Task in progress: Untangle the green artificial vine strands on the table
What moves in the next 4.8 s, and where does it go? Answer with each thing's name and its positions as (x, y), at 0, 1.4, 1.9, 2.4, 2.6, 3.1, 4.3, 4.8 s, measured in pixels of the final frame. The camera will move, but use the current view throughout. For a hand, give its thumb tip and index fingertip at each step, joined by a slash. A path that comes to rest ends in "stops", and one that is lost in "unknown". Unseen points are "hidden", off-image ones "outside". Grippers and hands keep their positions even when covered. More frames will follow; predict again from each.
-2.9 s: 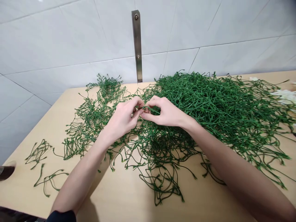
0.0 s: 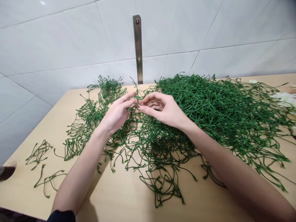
green artificial vine sprig: hidden hidden hidden hidden hidden (130, 111) (89, 66) (127, 97)
left hand: (136, 97)/(139, 93) (148, 127)/(158, 109) (116, 131)/(117, 121) (105, 101)/(107, 94) (105, 96)/(107, 91) (130, 112)/(138, 103) (89, 80)/(86, 70) (117, 94)/(117, 90)

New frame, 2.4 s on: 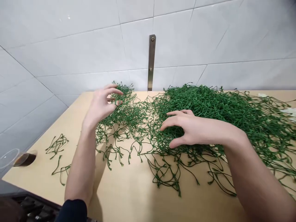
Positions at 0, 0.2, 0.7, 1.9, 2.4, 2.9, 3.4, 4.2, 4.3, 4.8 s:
green artificial vine sprig: hidden hidden (144, 113) (119, 74) (143, 101) (145, 104) (145, 103) (151, 109) stops
left hand: (124, 102)/(126, 97) (126, 98)/(128, 94) (145, 113)/(152, 106) (117, 85)/(115, 77) (135, 98)/(135, 94) (141, 104)/(143, 95) (139, 102)/(141, 106) (146, 113)/(145, 113) (142, 114)/(143, 115) (146, 108)/(141, 101)
right hand: (169, 148)/(161, 132) (163, 132)/(160, 126) (141, 133)/(138, 116) (156, 124)/(154, 119) (158, 108)/(156, 106) (166, 99)/(166, 97) (177, 90)/(177, 87) (161, 107)/(160, 110) (161, 106)/(161, 109) (159, 107)/(160, 110)

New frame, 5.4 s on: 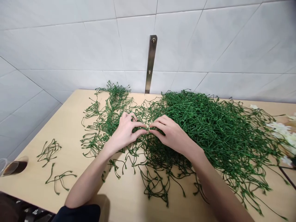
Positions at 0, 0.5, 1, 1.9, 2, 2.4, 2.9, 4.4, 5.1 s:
left hand: (147, 131)/(147, 128) (147, 128)/(148, 129) (147, 129)/(147, 132) (142, 125)/(142, 129) (142, 124)/(141, 129) (145, 127)/(145, 131) (147, 130)/(148, 133) (146, 127)/(145, 129) (147, 131)/(148, 133)
right hand: (151, 130)/(149, 129) (152, 130)/(150, 129) (152, 135)/(156, 140) (162, 123)/(155, 128) (164, 122)/(155, 121) (149, 129)/(146, 128) (152, 129)/(148, 133) (146, 132)/(147, 131) (150, 133)/(148, 139)

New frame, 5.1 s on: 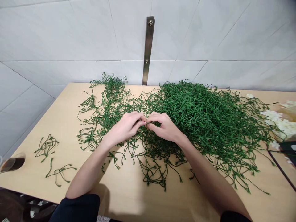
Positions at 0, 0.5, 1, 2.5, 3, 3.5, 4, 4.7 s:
green artificial vine sprig: (146, 123) (145, 121) (147, 122) (143, 115) (144, 115) (145, 117) (145, 117) (147, 123)
left hand: (145, 122)/(146, 124) (143, 120)/(142, 120) (146, 122)/(145, 123) (140, 114)/(143, 113) (142, 114)/(143, 116) (144, 118)/(144, 123) (144, 117)/(145, 120) (146, 122)/(145, 129)
right hand: (148, 124)/(146, 131) (147, 122)/(147, 124) (150, 124)/(150, 127) (145, 119)/(147, 119) (149, 116)/(146, 116) (148, 117)/(145, 120) (147, 120)/(144, 120) (149, 124)/(146, 130)

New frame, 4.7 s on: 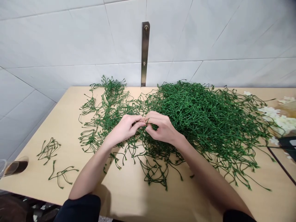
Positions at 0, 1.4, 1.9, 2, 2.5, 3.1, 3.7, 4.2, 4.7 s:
green artificial vine sprig: (146, 123) (143, 123) (145, 123) (145, 123) (144, 125) (146, 126) (144, 122) (140, 118) (143, 119)
left hand: (145, 122)/(144, 129) (142, 120)/(145, 121) (141, 122)/(145, 123) (142, 123)/(145, 123) (139, 128)/(144, 128) (146, 129)/(144, 132) (143, 122)/(140, 129) (141, 117)/(140, 120) (143, 119)/(142, 122)
right hand: (148, 124)/(145, 129) (144, 126)/(143, 124) (146, 125)/(150, 124) (146, 125)/(150, 124) (147, 127)/(147, 127) (148, 127)/(150, 130) (147, 124)/(148, 127) (141, 120)/(140, 119) (144, 121)/(144, 125)

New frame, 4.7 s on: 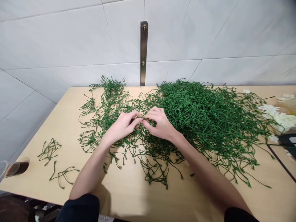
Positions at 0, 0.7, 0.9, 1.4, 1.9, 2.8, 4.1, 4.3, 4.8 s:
left hand: (142, 119)/(141, 122) (140, 114)/(140, 117) (139, 113)/(142, 113) (141, 115)/(138, 111) (140, 118)/(139, 118) (145, 123)/(143, 127) (141, 121)/(140, 126) (141, 117)/(139, 122) (142, 117)/(140, 122)
right hand: (143, 120)/(144, 124) (150, 116)/(146, 120) (141, 119)/(141, 117) (135, 125)/(136, 124) (142, 118)/(141, 119) (146, 124)/(147, 128) (150, 122)/(146, 129) (151, 119)/(145, 121) (142, 121)/(142, 123)

